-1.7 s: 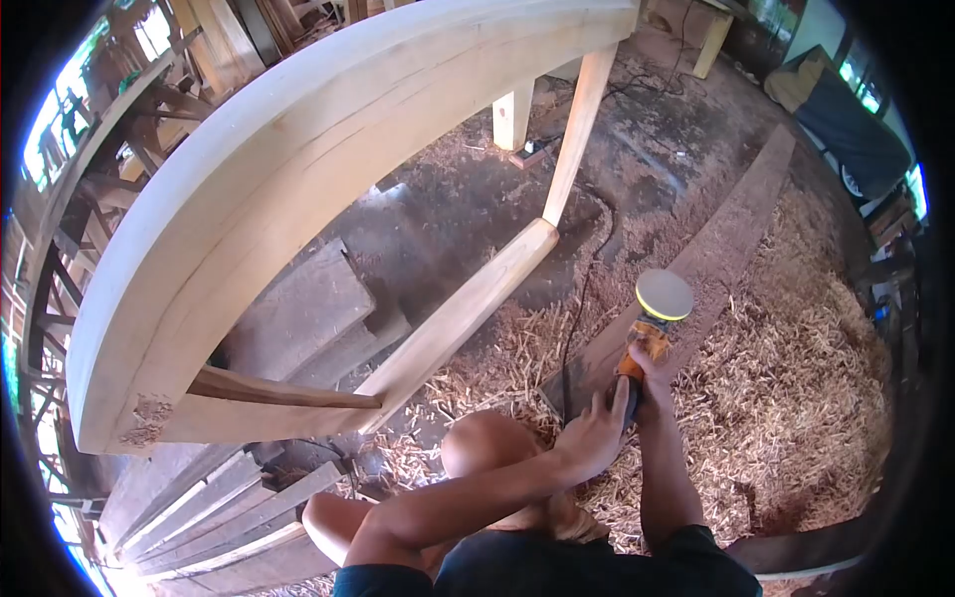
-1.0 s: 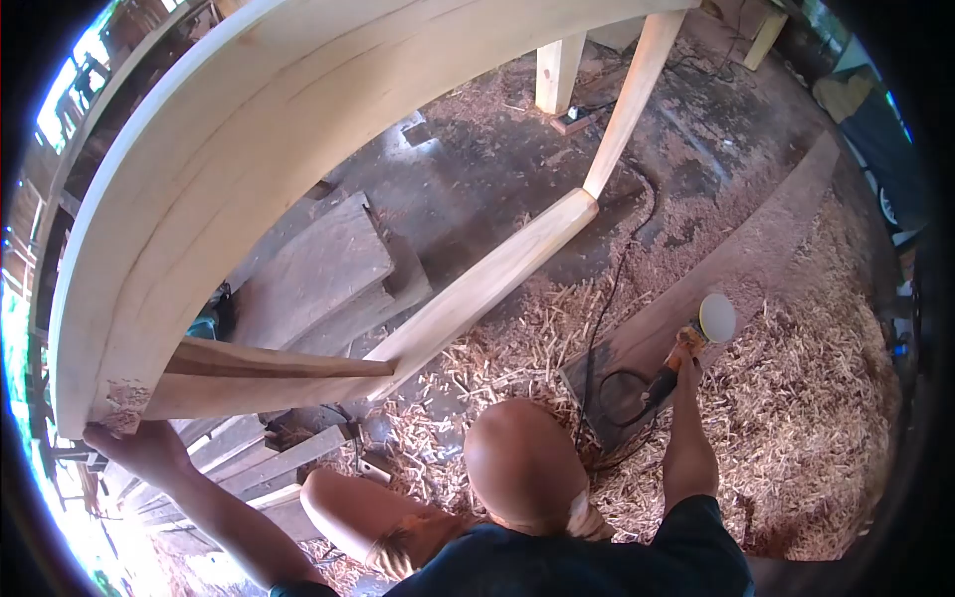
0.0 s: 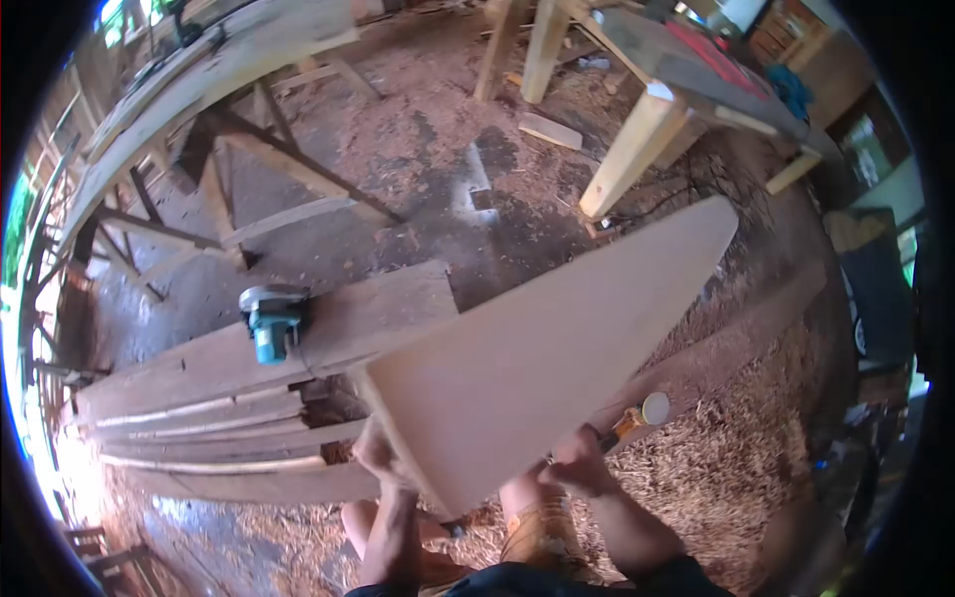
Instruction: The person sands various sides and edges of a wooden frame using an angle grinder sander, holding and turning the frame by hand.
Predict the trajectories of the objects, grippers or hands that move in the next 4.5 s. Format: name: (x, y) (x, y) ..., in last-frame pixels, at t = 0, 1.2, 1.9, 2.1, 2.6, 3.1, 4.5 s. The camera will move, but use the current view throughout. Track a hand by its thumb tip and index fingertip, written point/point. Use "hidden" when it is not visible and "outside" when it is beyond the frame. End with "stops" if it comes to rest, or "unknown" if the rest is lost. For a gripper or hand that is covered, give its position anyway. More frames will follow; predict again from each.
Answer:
wooden frame: (530, 358) (644, 425) (532, 503) (528, 502) (535, 531) (582, 399) (491, 340)
left hand: (406, 445)/(389, 423) outside/(477, 593) outside outside (856, 448)/(840, 384) (426, 584)/(380, 532) (476, 472)/(446, 400)
right hand: (536, 476)/(537, 399) (783, 270)/(745, 276) (640, 339)/(593, 357) (645, 329)/(594, 347) (719, 499)/(639, 512) (792, 244)/(722, 226) (613, 445)/(620, 455)

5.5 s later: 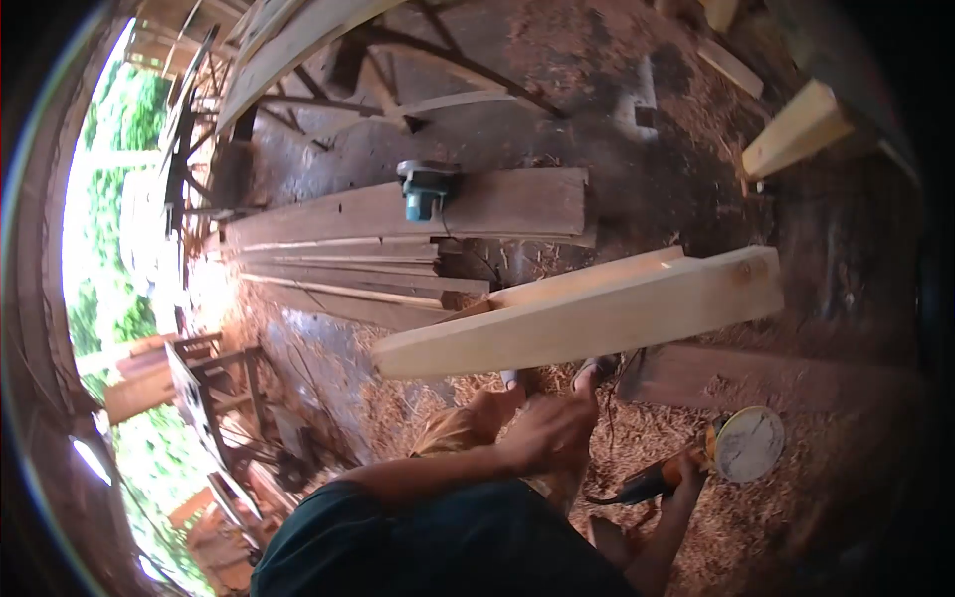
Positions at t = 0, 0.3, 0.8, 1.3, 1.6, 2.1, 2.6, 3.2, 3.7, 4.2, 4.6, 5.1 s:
wooden frame: (582, 316) (582, 316) (582, 316) (611, 312) (595, 320) (603, 319) (595, 321) (612, 316) (589, 315) (586, 314) (582, 319) (585, 309)
orange angle grinder sander: (694, 460) (635, 463) (500, 435) (460, 398) (413, 388) (429, 392) (444, 380) (507, 372) (688, 340) (698, 322) (722, 311) (737, 328)
left hand: (578, 457)/(592, 409) (515, 551)/(549, 505) (395, 514)/(416, 474) (399, 379)/(374, 334) (401, 376)/(386, 337) (401, 376)/(386, 336) (373, 372)/(385, 336) (364, 340)/(391, 335) (382, 333)/(395, 326) (378, 330)/(391, 325) (379, 335)/(392, 329) (377, 324)/(393, 322)
right hand: (686, 455)/(698, 445) (618, 487)/(618, 447) (464, 439)/(474, 424) (403, 421)/(423, 394) (369, 415)/(374, 382) (383, 417)/(392, 391) (401, 409)/(414, 387) (462, 407)/(496, 388) (652, 373)/(701, 353) (683, 359)/(734, 328) (724, 341)/(768, 316) (729, 360)/(770, 335)

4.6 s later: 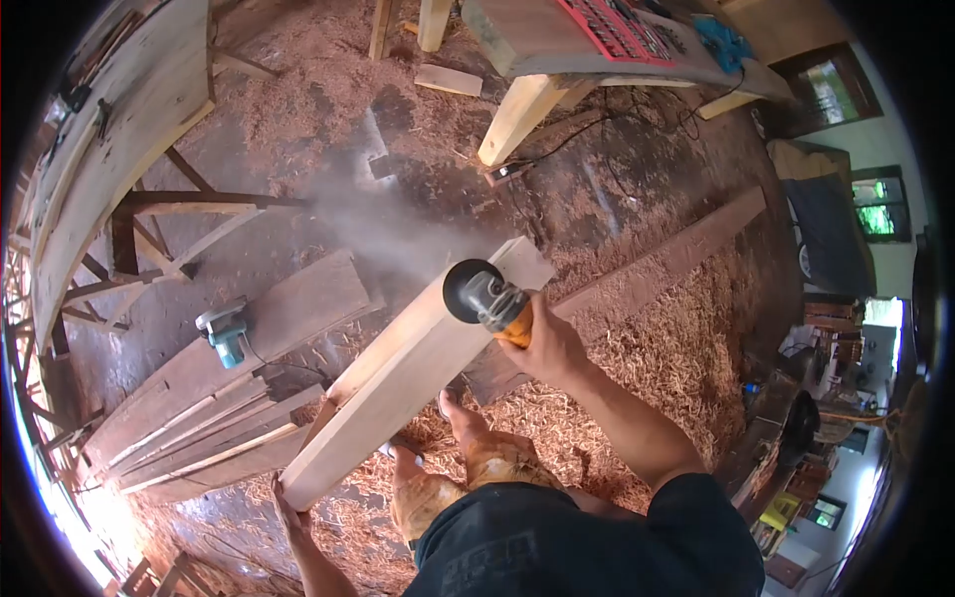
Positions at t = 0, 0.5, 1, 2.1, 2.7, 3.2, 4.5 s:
wooden frame: (407, 370) (407, 361) (370, 403) (360, 412) (364, 422) (354, 463) (359, 463)
orange angle grinder sander: (500, 307) (523, 309) (403, 397) (407, 421) (585, 290) (311, 515) (317, 516)
left hand: (270, 481)/(276, 470) (264, 473)/(273, 464) (254, 493)/(274, 469) (268, 478)/(273, 469) (267, 498)/(279, 478) (303, 506)/(305, 489) (315, 507)/(315, 492)
right hand: (508, 332)/(532, 294) (523, 339)/(545, 303) (411, 426)/(427, 379) (417, 450)/(431, 412) (575, 311)/(602, 275) (324, 544)/(315, 499) (330, 540)/(316, 502)

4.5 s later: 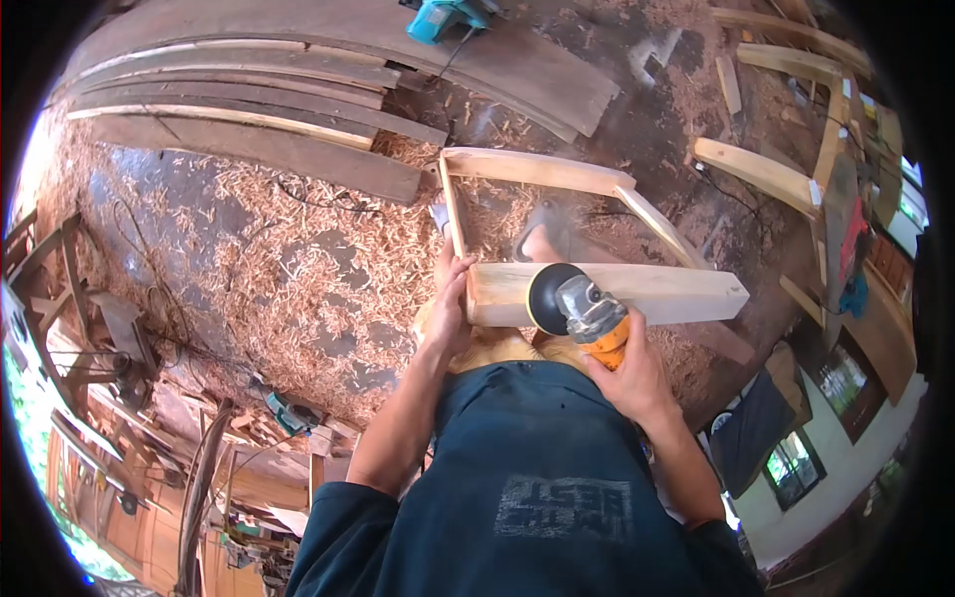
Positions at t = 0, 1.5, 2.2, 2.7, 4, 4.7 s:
wooden frame: (627, 287) (642, 282) (648, 210) (552, 198) (530, 220) (536, 210)
orange angle grinder sander: (591, 316) (764, 352) (651, 308) (528, 189) hidden (470, 181)
left hand: (458, 274)/(468, 255) (488, 262)/(496, 253) (524, 171)/(513, 147) (480, 199)/(491, 155) (481, 210)/(468, 203) (464, 205)/(454, 188)
right hand: (591, 356)/(625, 304) (759, 352)/(772, 356) (640, 321)/(664, 313) (522, 202)/(541, 186) (477, 186)/(497, 173) (461, 184)/(485, 167)

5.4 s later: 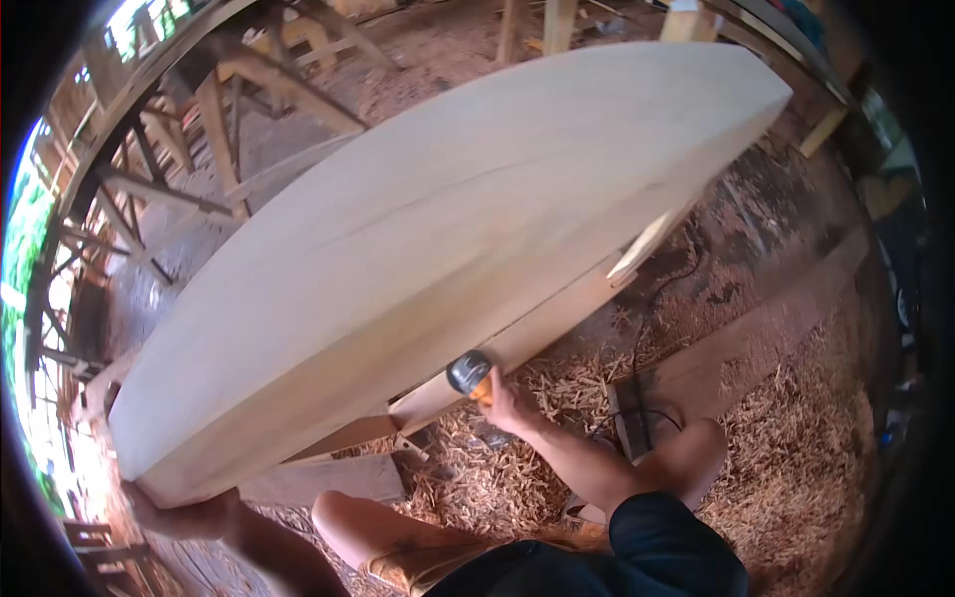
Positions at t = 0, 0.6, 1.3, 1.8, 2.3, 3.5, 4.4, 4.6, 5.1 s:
wooden frame: (440, 269) (494, 227) (446, 247) (445, 242) (597, 199) (652, 212) stops
orange angle grinder sander: (477, 381) (564, 321) (548, 339) (571, 336) (782, 298) hidden hidden hidden hidden
left hand: (125, 484)/(120, 432) (117, 489)/(119, 448) (113, 486)/(115, 441) (116, 485)/(120, 436) (281, 477)/(165, 281) unknown
right hand: (487, 399)/(499, 365) (559, 347)/(578, 316) (544, 365)/(560, 339) (568, 358)/(586, 332) (739, 333)/(756, 320) unknown

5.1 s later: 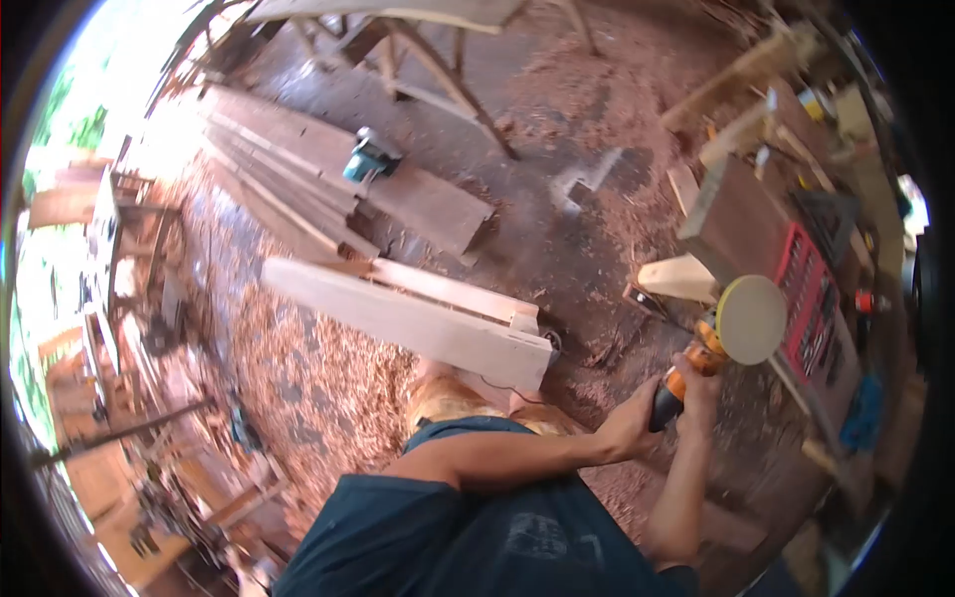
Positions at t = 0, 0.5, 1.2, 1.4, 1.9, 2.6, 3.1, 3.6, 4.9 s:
wooden frame: (410, 316) (410, 316) (393, 309) (396, 307) (384, 302) (408, 306) (223, 227) (110, 124) outside
orange angle grinder sander: (704, 355) (767, 248) (770, 238) (769, 241) (771, 234) (771, 234) (771, 234) (771, 234) hidden
left hand: (665, 431)/(663, 375) (468, 406)/(461, 400) (343, 318)/(360, 325) (321, 298)/(340, 302) (268, 280)/(299, 269) (265, 276)/(299, 263) (74, 307)/(63, 253) unknown
right hand: (682, 355)/(695, 347) (754, 250)/(765, 239) (747, 267)/(786, 252) (744, 287)/(785, 276) (511, 363)/(541, 359) (571, 343)/(558, 344) (660, 514)/(636, 366) outside outside

